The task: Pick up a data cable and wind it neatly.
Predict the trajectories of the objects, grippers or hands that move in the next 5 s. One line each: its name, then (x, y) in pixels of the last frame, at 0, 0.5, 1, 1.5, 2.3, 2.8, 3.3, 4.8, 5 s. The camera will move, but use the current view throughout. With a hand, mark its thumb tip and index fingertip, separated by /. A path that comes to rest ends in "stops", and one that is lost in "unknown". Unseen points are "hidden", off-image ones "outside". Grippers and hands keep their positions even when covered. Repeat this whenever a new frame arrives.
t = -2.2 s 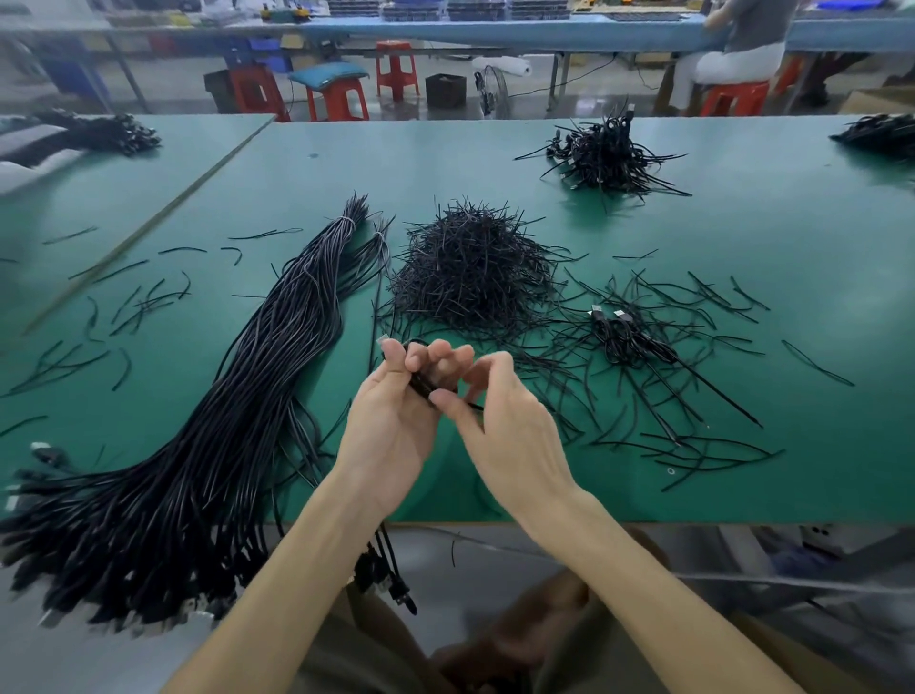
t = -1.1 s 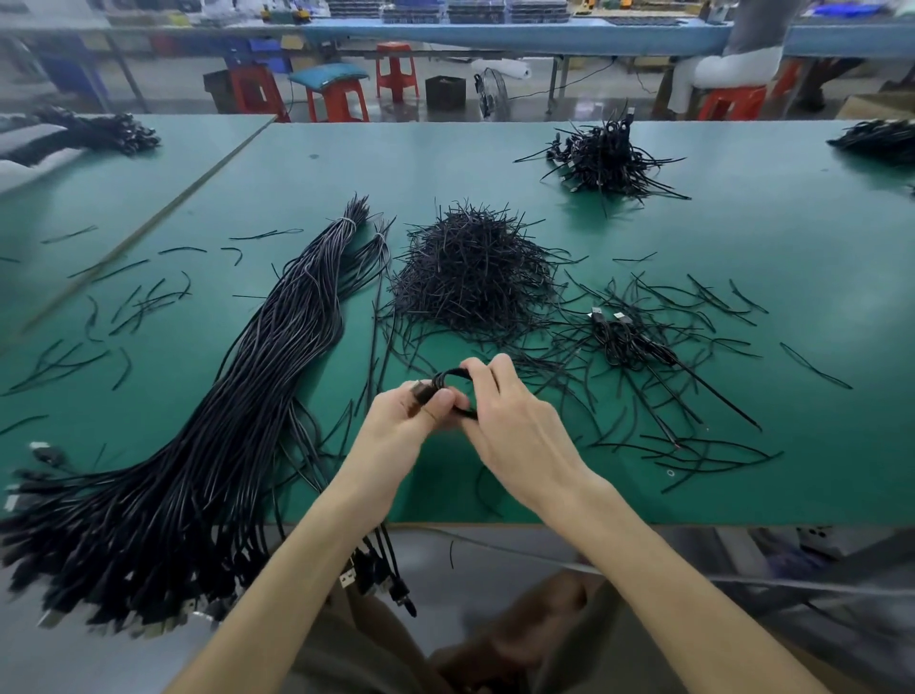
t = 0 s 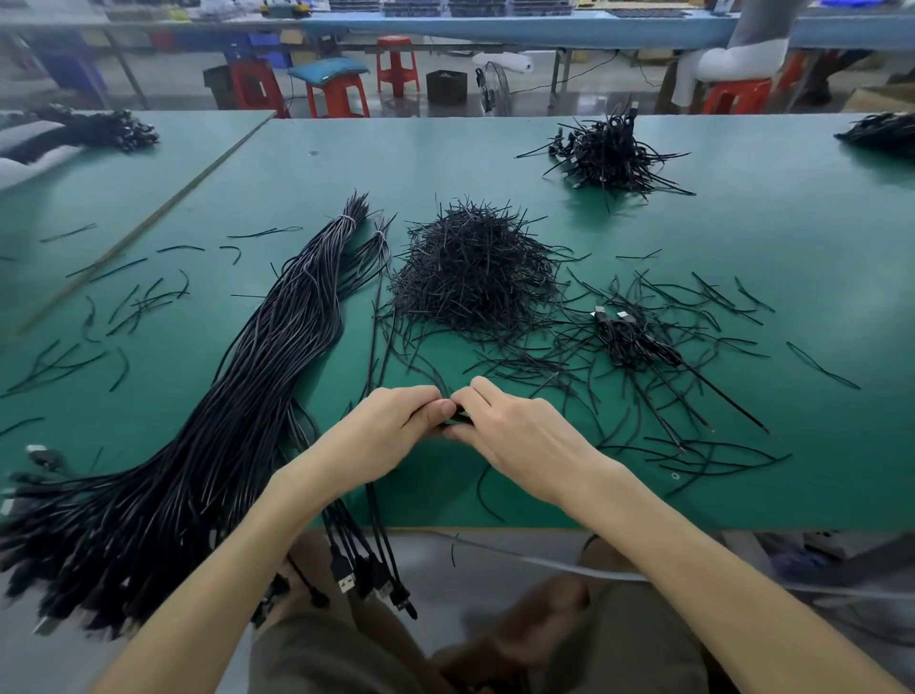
black USB data cable: (457, 414) (443, 374) (430, 338) (454, 340) (480, 353) (468, 357) (481, 371) stops
black twist tie: hidden hidden (494, 371) (491, 348) (480, 367) (472, 367) hidden hidden hidden
left hand: (450, 399)/(422, 432) (445, 356)/(435, 394) (422, 336)/(425, 376) (456, 330)/(450, 372) (475, 339)/(475, 384) (454, 353)/(446, 385) (468, 368)/(459, 401) (471, 341)/(457, 401) (472, 341)/(453, 400)
right hand: (445, 425)/(465, 410) (471, 377)/(466, 332) (508, 372)/(512, 376) (504, 352)/(509, 356) (494, 359)/(501, 366) (483, 372)/(489, 374) (466, 383)/(466, 319) (486, 380)/(494, 388) (485, 384)/(483, 386)

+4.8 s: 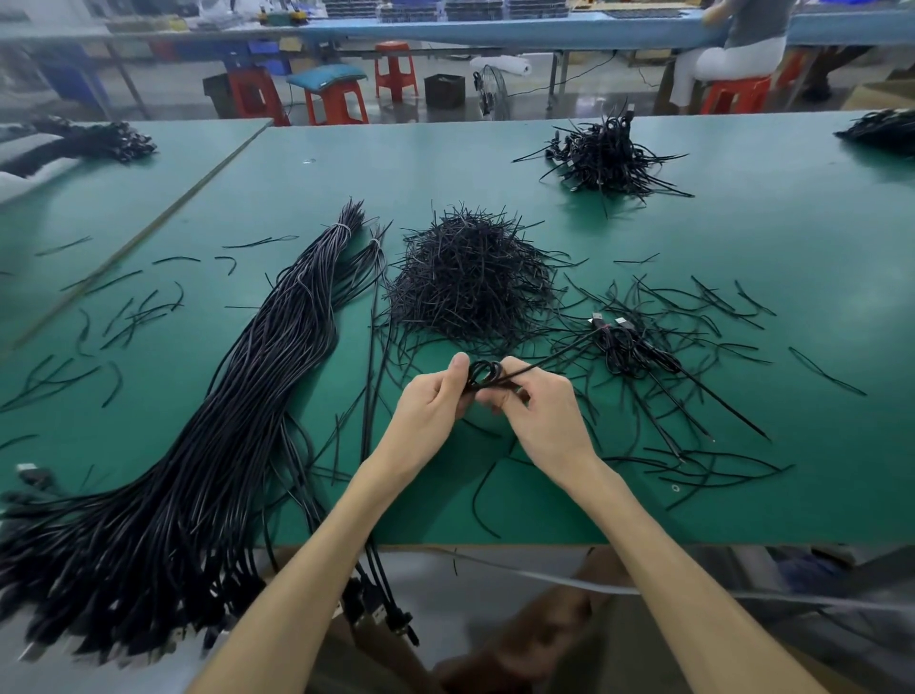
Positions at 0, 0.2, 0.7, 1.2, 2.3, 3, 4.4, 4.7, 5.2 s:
black USB data cable: (479, 378) (480, 380) (480, 386) (478, 368) (461, 342) (454, 376) (468, 421) (564, 318) (613, 335)
black USB data cable: hidden hidden hidden hidden hidden (364, 475) (364, 475) (364, 475) (364, 428)
left hand: (465, 352)/(452, 413) (466, 352)/(447, 413) (467, 362)/(448, 414) (463, 354)/(475, 408) (480, 358)/(497, 328) (463, 345)/(467, 368) (481, 394)/(439, 425) (385, 366)/(358, 369) (371, 396)/(354, 407)
right hand: (481, 391)/(489, 398) (480, 395)/(478, 397) (502, 396)/(485, 398) (488, 376)/(484, 388) (498, 332)/(500, 351) (480, 363)/(493, 380) (496, 407)/(496, 396) (582, 323)/(583, 318) (598, 349)/(619, 320)

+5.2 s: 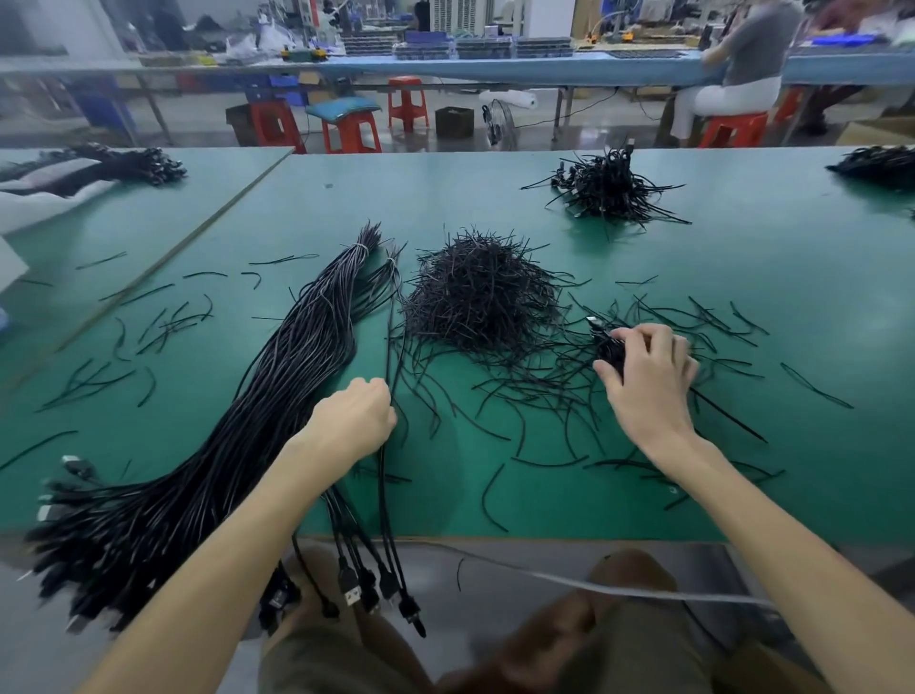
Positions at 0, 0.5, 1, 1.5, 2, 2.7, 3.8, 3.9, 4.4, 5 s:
black USB data cable: (389, 422) (431, 409) (486, 363) (465, 459) (476, 416) (456, 412) (441, 445) (440, 439) (461, 444) (447, 446)
left hand: (387, 402)/(372, 412) (429, 314)/(430, 340) (435, 370)/(463, 383) (410, 351)/(409, 372) (472, 420)/(497, 424) (456, 397)/(487, 409) (403, 364)/(420, 391) (409, 368)/(427, 396) (452, 406)/(483, 414) (454, 421)/(471, 448)
right hand: (599, 362)/(618, 336) (415, 442)/(410, 445) (556, 331)/(536, 328) (506, 410)/(487, 425) (517, 350)/(543, 382) (502, 358)/(526, 404) (482, 432)/(480, 479) (469, 442)/(473, 450) (448, 465)/(447, 419) (440, 452)/(434, 440)

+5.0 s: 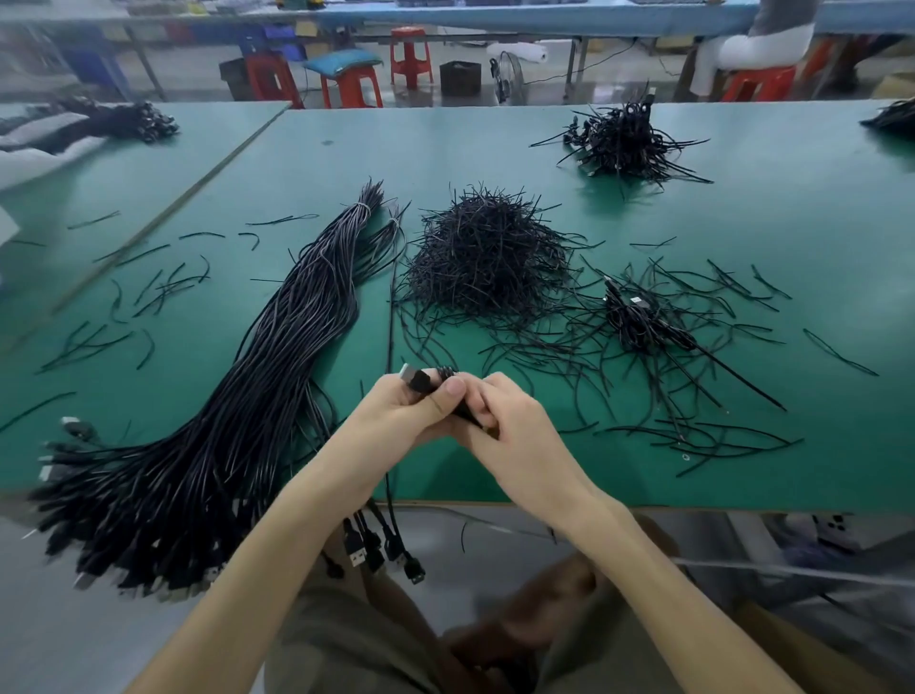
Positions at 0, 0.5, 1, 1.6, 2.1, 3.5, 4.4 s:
black USB data cable: (455, 403) (467, 410) (471, 400) (489, 390) (445, 326) (452, 330) (448, 334)
black twist tie: hidden hidden hidden hidden (536, 356) (468, 335) (455, 353)
left hand: (461, 383)/(479, 411) (466, 393)/(458, 412) (463, 384)/(454, 422) (484, 380)/(476, 421) (437, 325)/(442, 360) (441, 327)/(442, 366) (437, 328)/(433, 365)
right hand: (446, 415)/(439, 403) (521, 432)/(485, 417) (465, 415)/(471, 408) (504, 392)/(494, 400) (534, 359)/(545, 350) (473, 334)/(478, 329) (458, 366)/(464, 360)

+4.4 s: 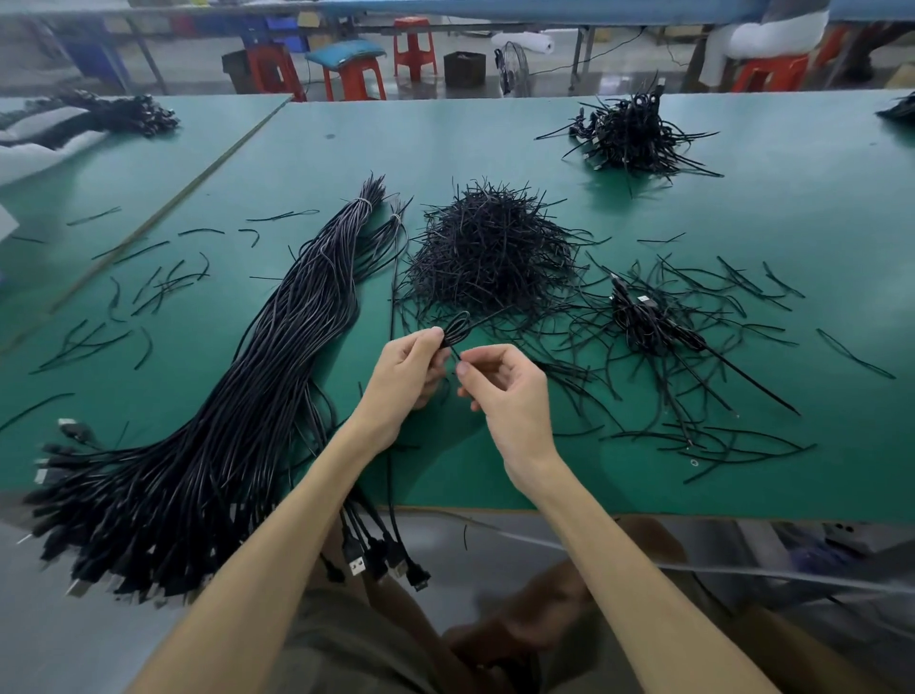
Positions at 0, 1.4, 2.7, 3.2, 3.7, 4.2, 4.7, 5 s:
black USB data cable: (449, 335) (466, 362) (450, 360) (445, 360) (446, 355) (457, 368) (453, 379) (448, 377)
left hand: (438, 329)/(434, 366) (453, 352)/(430, 379) (443, 337)/(432, 388) (448, 311)/(420, 343) (449, 368)/(440, 376) (450, 345)/(450, 345) (471, 343)/(432, 422) (475, 362)/(471, 348)
right hand: (459, 368)/(465, 362) (441, 366)/(449, 334) (442, 365)/(438, 391) (457, 365)/(455, 390) (457, 367)/(448, 395) (477, 357)/(469, 391) (465, 362)/(461, 397) (467, 360)/(462, 396)

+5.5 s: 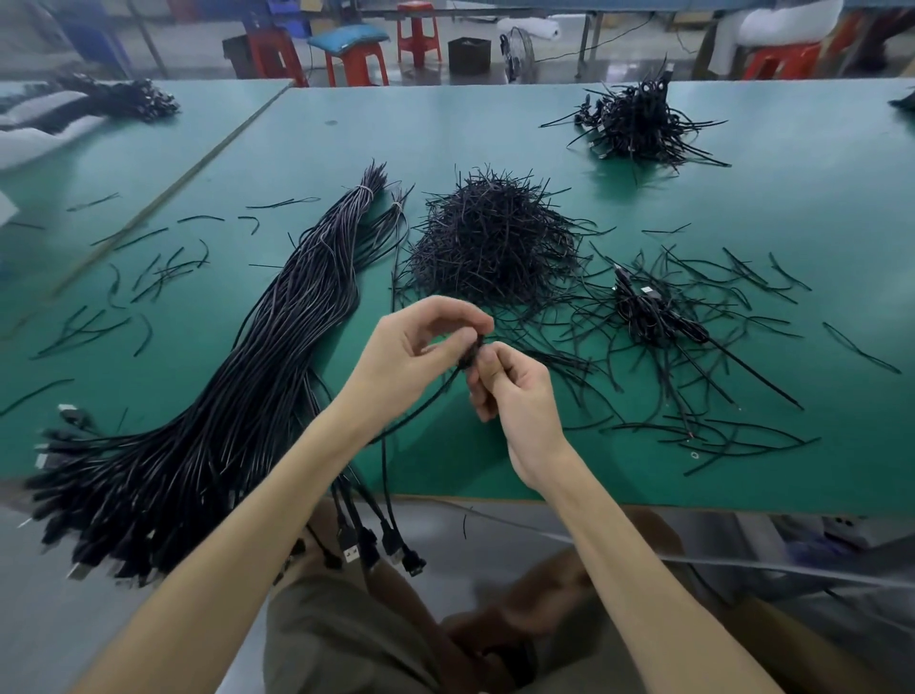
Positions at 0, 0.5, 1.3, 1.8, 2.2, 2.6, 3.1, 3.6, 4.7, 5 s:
black USB data cable: (470, 352) (467, 350) (481, 348) (470, 369) (601, 284) (664, 306) (673, 311) stops
black USB data cable: (385, 451) (385, 451) (385, 451) (385, 451) (385, 451) (390, 375) (423, 378) (467, 353) (518, 329) (483, 353)
left hand: (463, 338)/(477, 326) (481, 343)/(475, 323) (443, 362)/(475, 344) (439, 334)/(476, 348) (441, 325)/(431, 314) (389, 360)/(363, 377) (429, 359)/(417, 386) (438, 350)/(447, 373) (425, 312)/(450, 289) (393, 304)/(417, 281)
right hand: (484, 348)/(475, 382) (476, 340)/(465, 382) (478, 349)/(469, 380) (445, 372)/(455, 347) (583, 313)/(594, 288) (665, 312)/(683, 305) (503, 359)/(504, 313) (539, 353)/(493, 329) (549, 356)/(525, 369) (524, 385)/(500, 400)

